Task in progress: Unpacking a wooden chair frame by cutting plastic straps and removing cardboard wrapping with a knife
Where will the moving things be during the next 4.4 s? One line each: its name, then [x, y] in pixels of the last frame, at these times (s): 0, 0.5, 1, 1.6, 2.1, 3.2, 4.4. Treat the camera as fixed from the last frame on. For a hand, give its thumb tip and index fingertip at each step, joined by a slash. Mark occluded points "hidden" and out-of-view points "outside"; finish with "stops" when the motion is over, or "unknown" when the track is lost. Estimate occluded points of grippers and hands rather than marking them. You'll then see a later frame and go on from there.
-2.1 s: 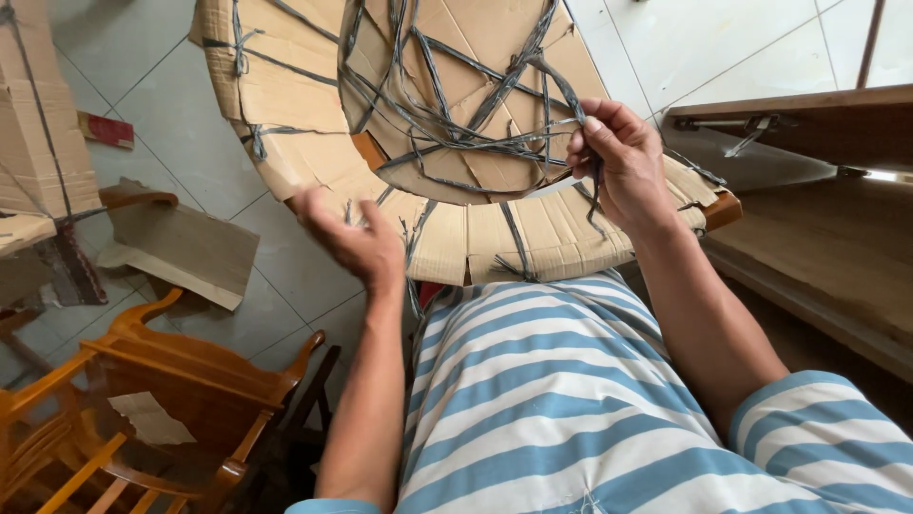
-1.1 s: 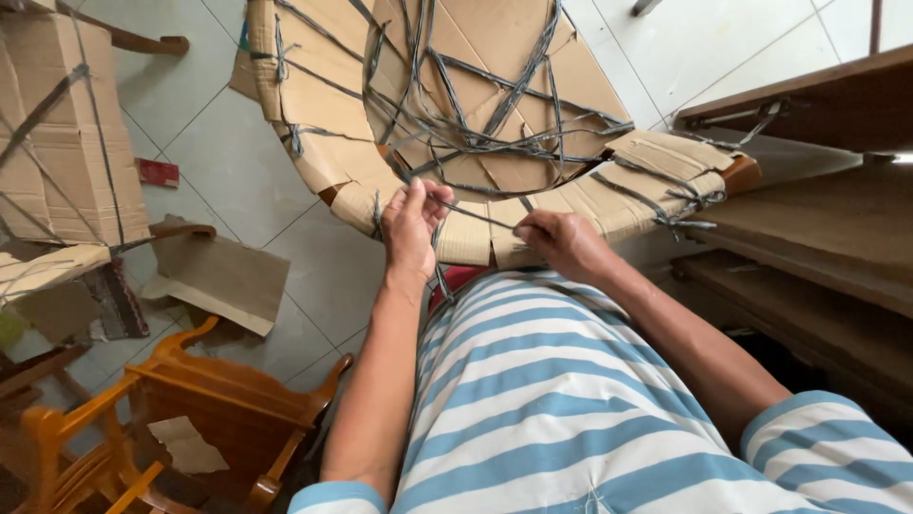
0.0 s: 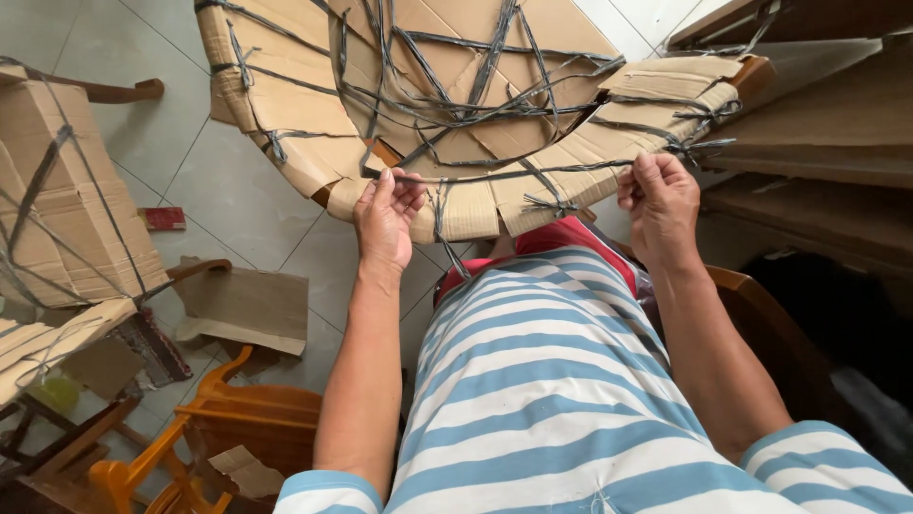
grey plastic strap: [492, 176] [566, 168] [531, 131] [539, 138] [560, 151] [549, 164] [579, 141]
left hand: [385, 169]/[399, 171] [575, 191]/[574, 157] [512, 133]/[514, 132] [512, 135]/[508, 139] [543, 137]/[533, 139] [516, 146]/[500, 142] [604, 142]/[577, 157]
right hand: [641, 152]/[638, 165] [595, 151]/[598, 161] [677, 168]/[664, 172] [663, 219]/[655, 220] [615, 218]/[608, 219] [577, 192]/[567, 203] [613, 203]/[611, 207]

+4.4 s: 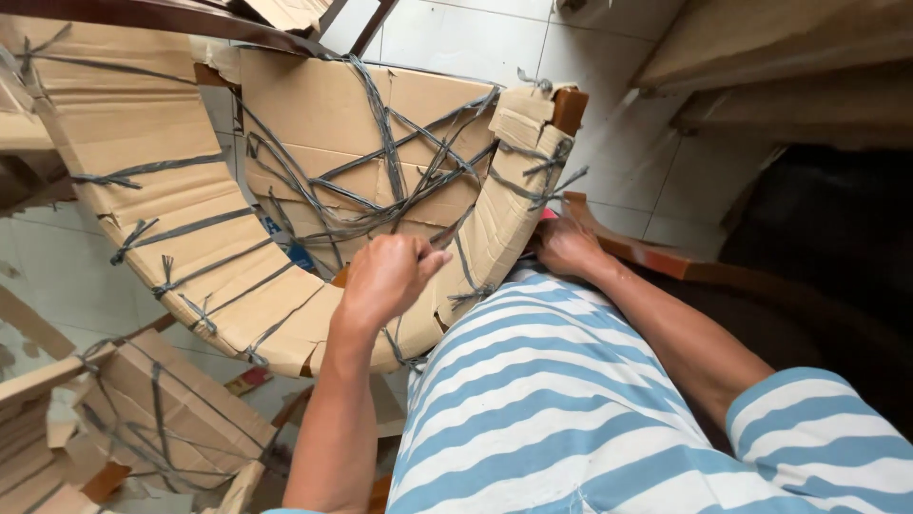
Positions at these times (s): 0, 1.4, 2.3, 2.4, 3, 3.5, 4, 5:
grey plastic strap: [454, 233] [446, 221] [463, 251] [483, 256] [489, 238] [495, 231] [496, 242] [482, 234]
left hand: [443, 261]/[433, 280] [422, 233]/[424, 250] [475, 249]/[473, 265] [489, 247]/[485, 267] [491, 256]/[502, 229] [513, 247]/[511, 249] [515, 246]/[525, 242] [490, 225]/[493, 222]
right hand: [531, 243]/[538, 240] [561, 244]/[569, 250] [518, 274]/[527, 278] [495, 272]/[501, 279] [500, 250]/[509, 269] [507, 252]/[516, 268] [507, 250]/[518, 254] [502, 257]/[500, 254]

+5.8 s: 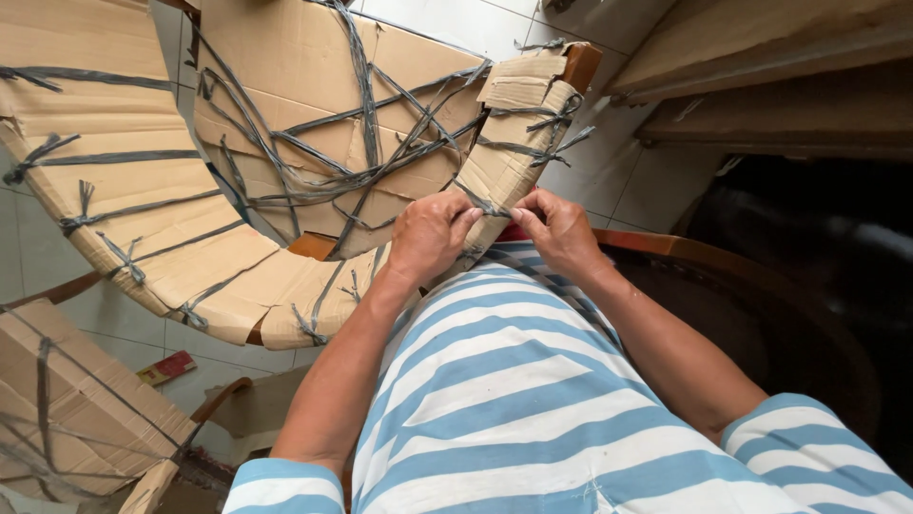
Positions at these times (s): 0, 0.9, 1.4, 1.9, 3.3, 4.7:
grey plastic strap: [485, 207] [484, 211] [483, 212] [483, 214] [495, 209] [513, 203]
left hand: [477, 213]/[473, 220] [473, 212]/[465, 224] [439, 196]/[436, 209] [429, 231]/[437, 225] [505, 214]/[508, 214] [514, 206]/[521, 199]
right hand: [516, 210]/[513, 209] [505, 217]/[508, 218] [519, 218]/[524, 225] [523, 218]/[524, 225] [501, 207]/[511, 203] [525, 188]/[519, 197]

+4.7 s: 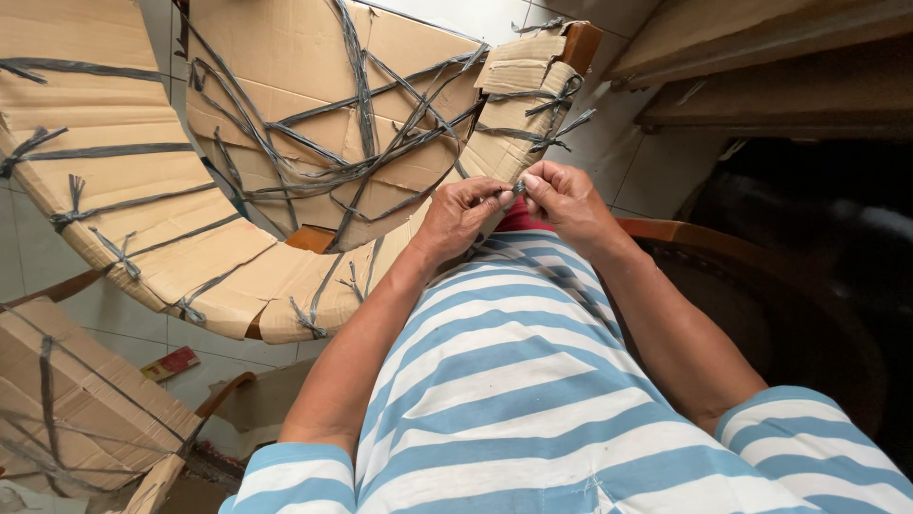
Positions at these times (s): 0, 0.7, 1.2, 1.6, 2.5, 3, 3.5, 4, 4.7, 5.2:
left hand: [512, 193]/[519, 186] [497, 175]/[500, 181] [500, 183]/[496, 179] [501, 181]/[496, 175] [494, 194]/[490, 165] [494, 193]/[474, 162] [497, 200]/[481, 154] [491, 191]/[475, 155] [487, 191]/[471, 156] [485, 199]/[480, 157]
right hand: [523, 175]/[517, 183] [534, 191]/[524, 183] [508, 186]/[504, 175] [511, 194]/[505, 192] [510, 206]/[497, 187] [506, 216]/[499, 187] [504, 189]/[499, 187] [506, 186]/[500, 187] [500, 195]/[493, 165] [516, 168]/[519, 180]

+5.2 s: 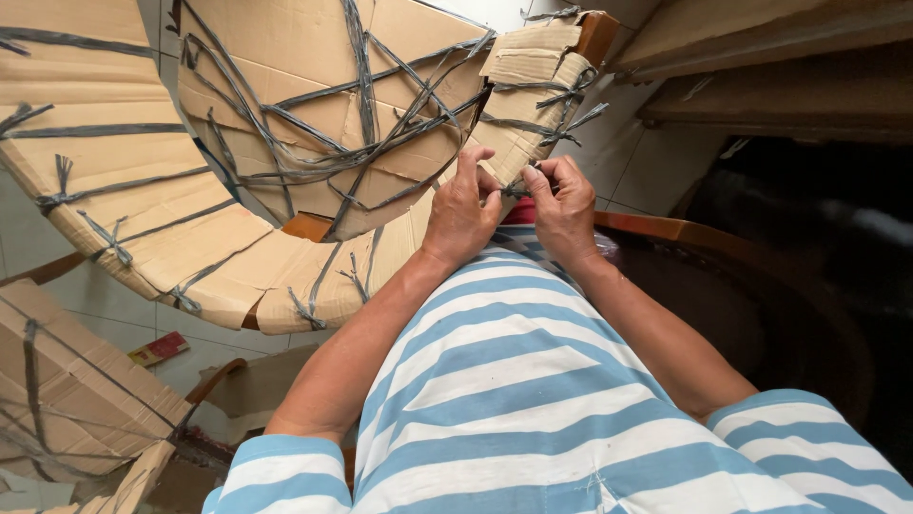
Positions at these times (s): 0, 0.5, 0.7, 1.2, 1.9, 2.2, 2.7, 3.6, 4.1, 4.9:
grey plastic strap: [511, 190] [510, 190] [510, 189] [478, 178] stops
grey plastic strap: hidden hidden hidden hidden hidden hidden [429, 130] [248, 232] [257, 287] [380, 120]
left hand: [494, 197]/[492, 154] [488, 203]/[500, 162] [489, 200]/[497, 164] [271, 260]/[230, 250] [243, 260]/[179, 258] [236, 264]/[173, 258] [244, 266]/[190, 257] [239, 277]/[206, 263] [171, 303]/[229, 294] [343, 318]/[359, 324]
right hand: [528, 166]/[529, 178] [542, 164]/[537, 174] [543, 163]/[538, 171] [528, 122]/[521, 106] [461, 153]/[464, 143] [409, 102]/[407, 103] [445, 100]/[445, 98] [262, 221]/[241, 211] [309, 269]/[315, 274] [393, 94]/[377, 94]

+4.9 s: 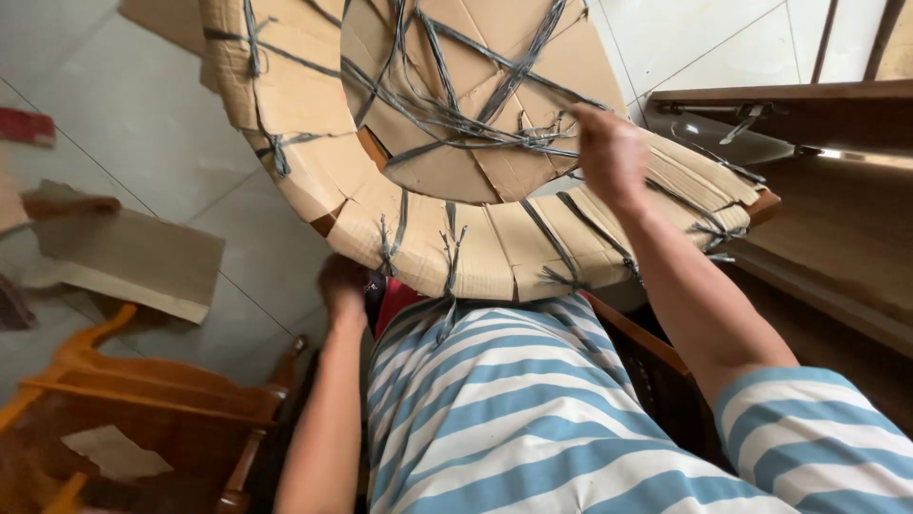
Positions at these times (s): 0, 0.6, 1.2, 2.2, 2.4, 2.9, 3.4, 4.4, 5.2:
grey plastic strap: [549, 126] [455, 198] [453, 192] [514, 280] [507, 243] [484, 201] [478, 202] [492, 208] [499, 234]
left hand: [356, 257]/[365, 271] [427, 275]/[433, 288] [445, 297]/[443, 311] [484, 328]/[494, 335] [485, 312]/[487, 310] [466, 271]/[463, 273] [462, 254]/[460, 256] [472, 351]/[476, 357] [481, 401]/[485, 401]
right hand: [583, 118]/[570, 107] [493, 198]/[485, 202] [490, 169]/[500, 181] [544, 289]/[555, 287] [543, 260]/[549, 257] [503, 190]/[501, 195] [478, 198]/[475, 202] [522, 174]/[527, 180] [538, 119]/[538, 130]

